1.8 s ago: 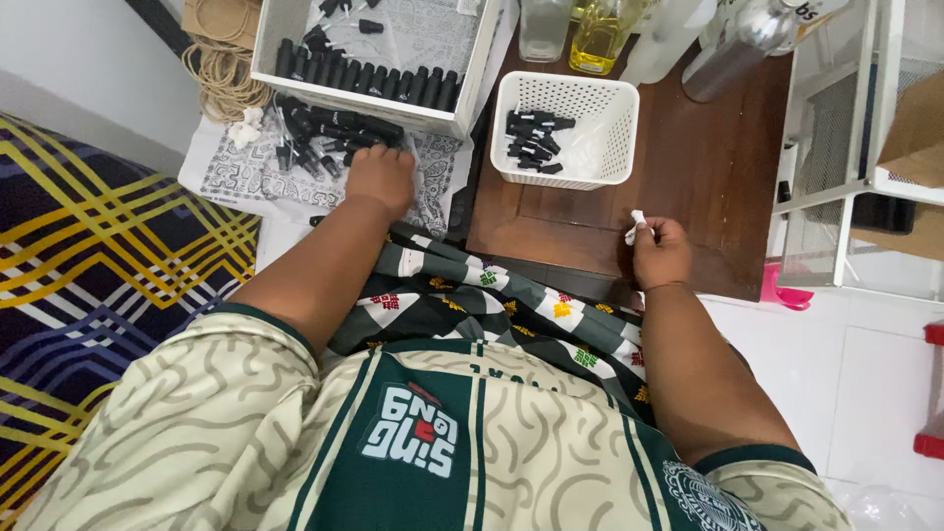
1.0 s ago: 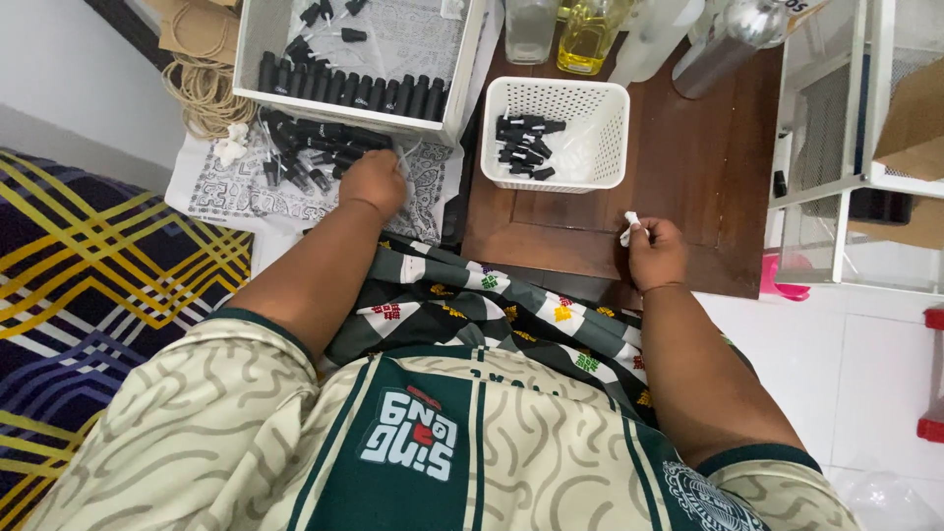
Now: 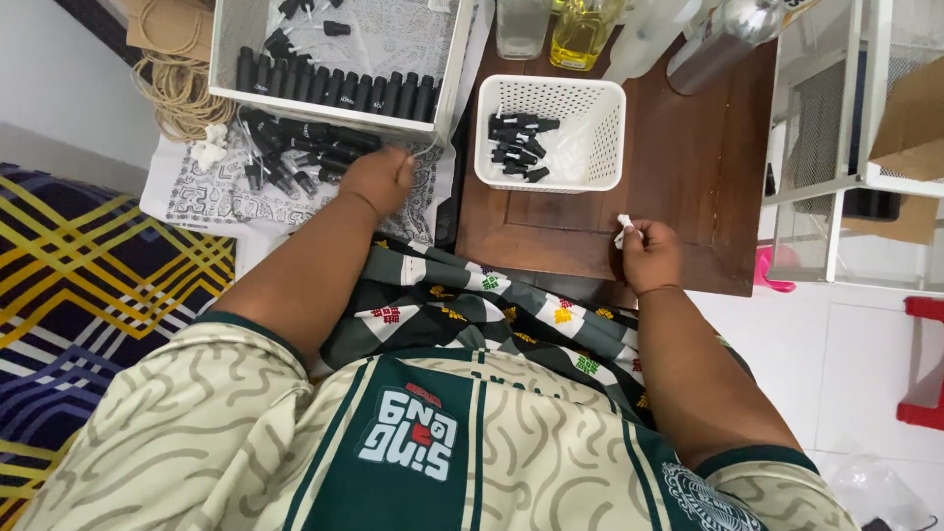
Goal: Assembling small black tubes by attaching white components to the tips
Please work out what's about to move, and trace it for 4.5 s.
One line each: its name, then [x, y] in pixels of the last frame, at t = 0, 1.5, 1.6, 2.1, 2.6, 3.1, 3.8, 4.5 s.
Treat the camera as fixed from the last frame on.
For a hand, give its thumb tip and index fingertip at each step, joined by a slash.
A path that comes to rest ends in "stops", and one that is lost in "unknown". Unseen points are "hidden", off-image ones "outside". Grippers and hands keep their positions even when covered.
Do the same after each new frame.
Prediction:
crumpled white tissue: [624, 230] [506, 229] [500, 238] [468, 279] [534, 244] [512, 262] [531, 275] [615, 220]
thin clear dip tube: [420, 150] [504, 280] [507, 281] [497, 277] [486, 273] [550, 262] [554, 251] [530, 254]
left hand: [410, 163]/[403, 172] [384, 181]/[374, 144] [393, 185]/[356, 135] [458, 292]/[451, 283] [454, 269]/[460, 266] [516, 270]/[506, 266] [536, 288]/[519, 291] [518, 297]/[519, 290]
right hand: [629, 229]/[631, 226] [511, 224]/[516, 217] [505, 230]/[508, 224] [472, 274]/[468, 265] [539, 241]/[540, 237] [520, 265]/[517, 247] [532, 272]/[530, 267] [622, 217]/[624, 230]

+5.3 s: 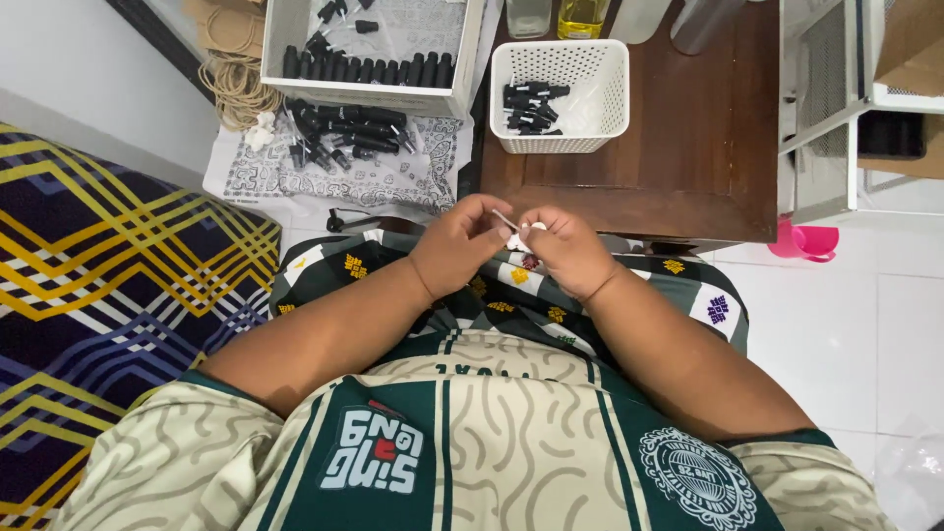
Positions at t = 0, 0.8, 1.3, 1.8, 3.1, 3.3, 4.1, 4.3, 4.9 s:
crumpled white tissue: [524, 236] [547, 221] [602, 180] [602, 174] [609, 200] [592, 189] [484, 221] [487, 238] [498, 250]
thin clear dip tube: [506, 221] [481, 154] [534, 118] hidden hidden hidden hidden hidden hidden
black spray pump head: hidden hidden hidden hidden hidden [422, 143] hidden hidden [480, 246]
left hand: [507, 233]/[507, 210] [462, 144]/[464, 145] [530, 115]/[532, 114] [553, 93]/[539, 75] [419, 142]/[413, 144] [432, 150]/[416, 136] [468, 231]/[474, 214] [480, 239]/[485, 236] [480, 223]/[484, 238]
right hand: [516, 232]/[513, 231] [552, 215]/[545, 212] [605, 182]/[607, 175] [607, 174]/[610, 169] [610, 202]/[614, 196] [597, 193]/[599, 185] [482, 238]/[480, 206] [486, 245]/[479, 226] [492, 257]/[494, 247]

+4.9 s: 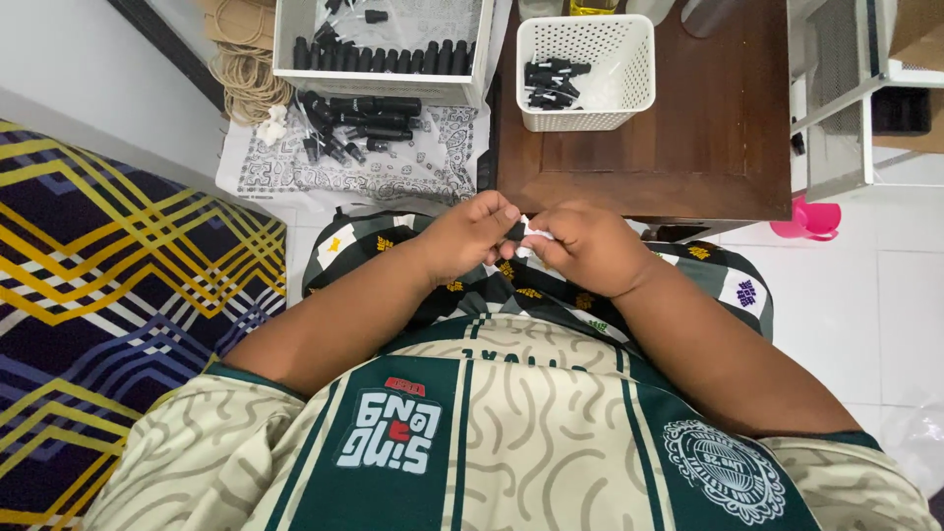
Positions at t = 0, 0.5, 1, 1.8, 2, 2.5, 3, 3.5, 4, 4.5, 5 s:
crumpled white tissue: [534, 235] [543, 249] [544, 259] [550, 233] [547, 238] [552, 242] [605, 200] [552, 248] [552, 226] [548, 213] [550, 215]
black spray pump head: [515, 232] [524, 233] [534, 235] [528, 219] [536, 226] [538, 236] [612, 169] [528, 207] [523, 195] [492, 174] [469, 174]
left hand: [513, 210]/[516, 224] [521, 207]/[524, 224] [537, 235]/[525, 234] [534, 222]/[530, 207] [533, 218]/[528, 215] [531, 227]/[517, 249] [444, 156]/[461, 171] [534, 221]/[547, 200] [531, 202]/[534, 184] [495, 181]/[504, 173] [474, 180]/[479, 163]
right hand: [529, 241]/[530, 232] [541, 241]/[540, 249] [545, 236]/[542, 247] [534, 227]/[542, 229] [528, 238]/[541, 243] [521, 253]/[526, 245] [608, 181]/[605, 177] [555, 235]/[544, 242] [554, 207]/[545, 209] [553, 201]/[553, 194] [555, 203]/[555, 198]

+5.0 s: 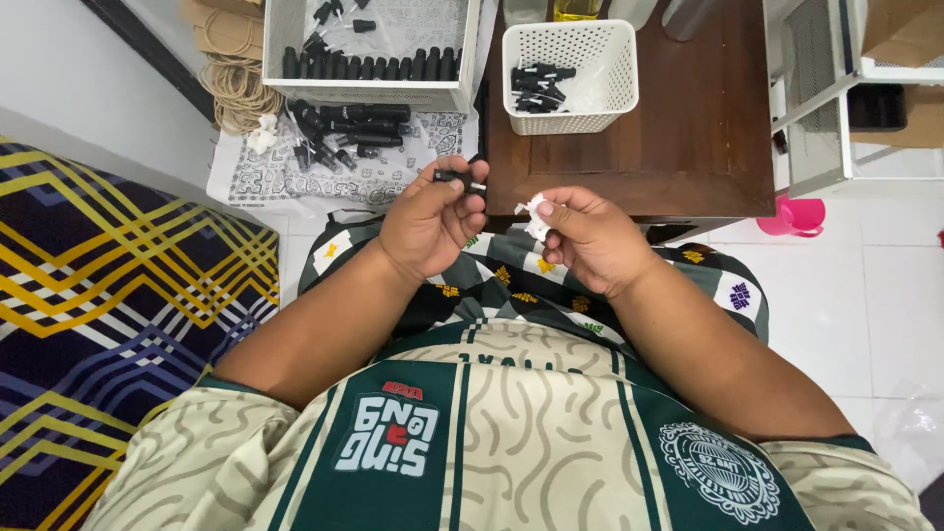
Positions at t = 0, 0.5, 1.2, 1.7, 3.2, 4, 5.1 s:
crumpled white tissue: [535, 217] [537, 215] [538, 218] [538, 218] [534, 209] [524, 215] [525, 236]
black spray pump head: [454, 178] [437, 176] [417, 183] [428, 196] [508, 236] [491, 201] [505, 224]
left hand: [459, 184]/[463, 167] [417, 154]/[448, 170] [405, 164]/[422, 175] [418, 173]/[429, 184] [508, 222]/[518, 229] [488, 204]/[495, 193] [506, 233]/[508, 213]
right hand: [540, 205]/[540, 201] [543, 203]/[543, 200] [541, 205]/[542, 203] [543, 204]/[544, 203] [534, 213]/[538, 188] [519, 226]/[517, 194] [524, 241]/[534, 236]

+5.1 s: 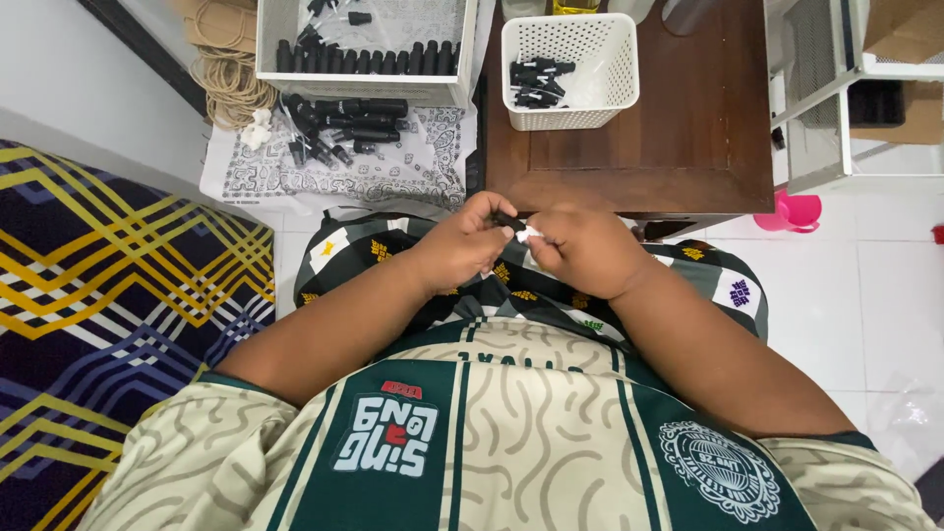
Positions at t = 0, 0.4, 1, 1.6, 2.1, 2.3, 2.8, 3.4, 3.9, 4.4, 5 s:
crumpled white tissue: [528, 235] [535, 238] [540, 229] [526, 234] [518, 196] [490, 201] [473, 210] [483, 208] [498, 206] [500, 197] [511, 195]
black spray pump head: [507, 223] [508, 235] [507, 224] [513, 230] [482, 216] [471, 206] [465, 212] [475, 209] [482, 207] [478, 199] [493, 199]
left hand: [509, 232]/[511, 211] [503, 239]/[511, 225] [517, 231]/[517, 225] [507, 223]/[509, 234] [483, 219]/[484, 217] [480, 209]/[476, 215] [477, 199]/[473, 213] [482, 200]/[489, 217] [487, 212]/[494, 209] [489, 207]/[494, 185] [480, 188]/[498, 192]
right hand: [527, 240]/[537, 235] [528, 243]/[527, 237] [528, 233]/[533, 233] [524, 236]/[533, 234] [518, 186]/[516, 192] [492, 199]/[482, 191] [477, 214]/[471, 197] [464, 214]/[471, 196] [498, 209]/[497, 200] [494, 196]/[492, 186] [509, 200]/[514, 190]

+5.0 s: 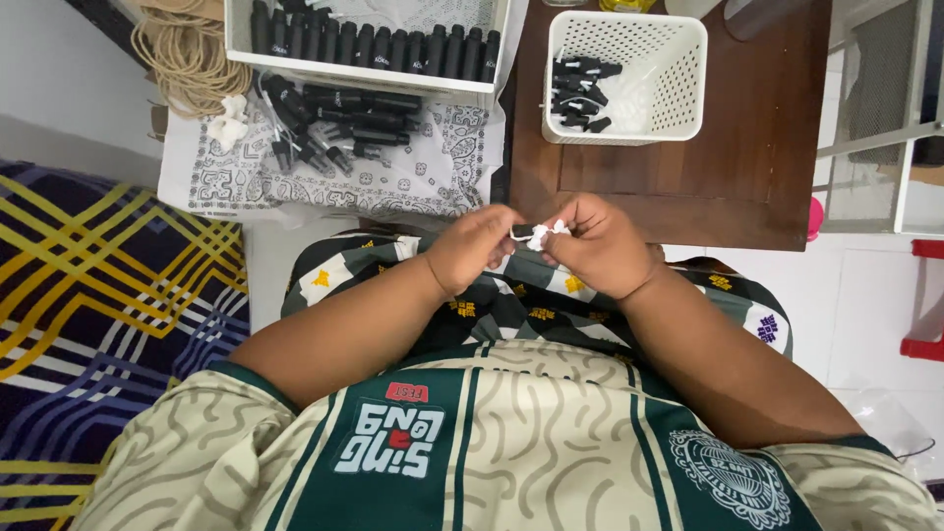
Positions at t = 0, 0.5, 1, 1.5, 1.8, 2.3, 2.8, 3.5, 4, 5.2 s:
crumpled white tissue: [544, 233] [556, 218] [598, 221] [629, 231] [677, 187] [663, 183] [650, 183] [626, 199] [604, 213] [580, 263]
black spray pump head: [521, 232] [535, 217] [569, 223] [599, 237] hidden hidden hidden hidden hidden hidden
white perforated plastic basket: [624, 77] [624, 77] [624, 77] [624, 77] [624, 77] [589, 82] [595, 88] [617, 92] stops
left hand: [505, 215]/[522, 218] [519, 198]/[528, 211] [567, 230]/[566, 211] [600, 230]/[591, 234] [577, 129]/[571, 128] [551, 69]/[545, 65] [540, 56]/[550, 68] [653, 197]/[656, 191] [610, 250]/[621, 227] [550, 247]/[544, 226]
right hand: [542, 239]/[548, 228] [558, 223]/[563, 213] [596, 224]/[600, 216] [626, 235]/[632, 227] [676, 187]/[686, 182] [662, 181]/[679, 183] [648, 182]/[667, 181] [636, 208]/[631, 193] [594, 232]/[594, 223] [590, 256]/[600, 247]

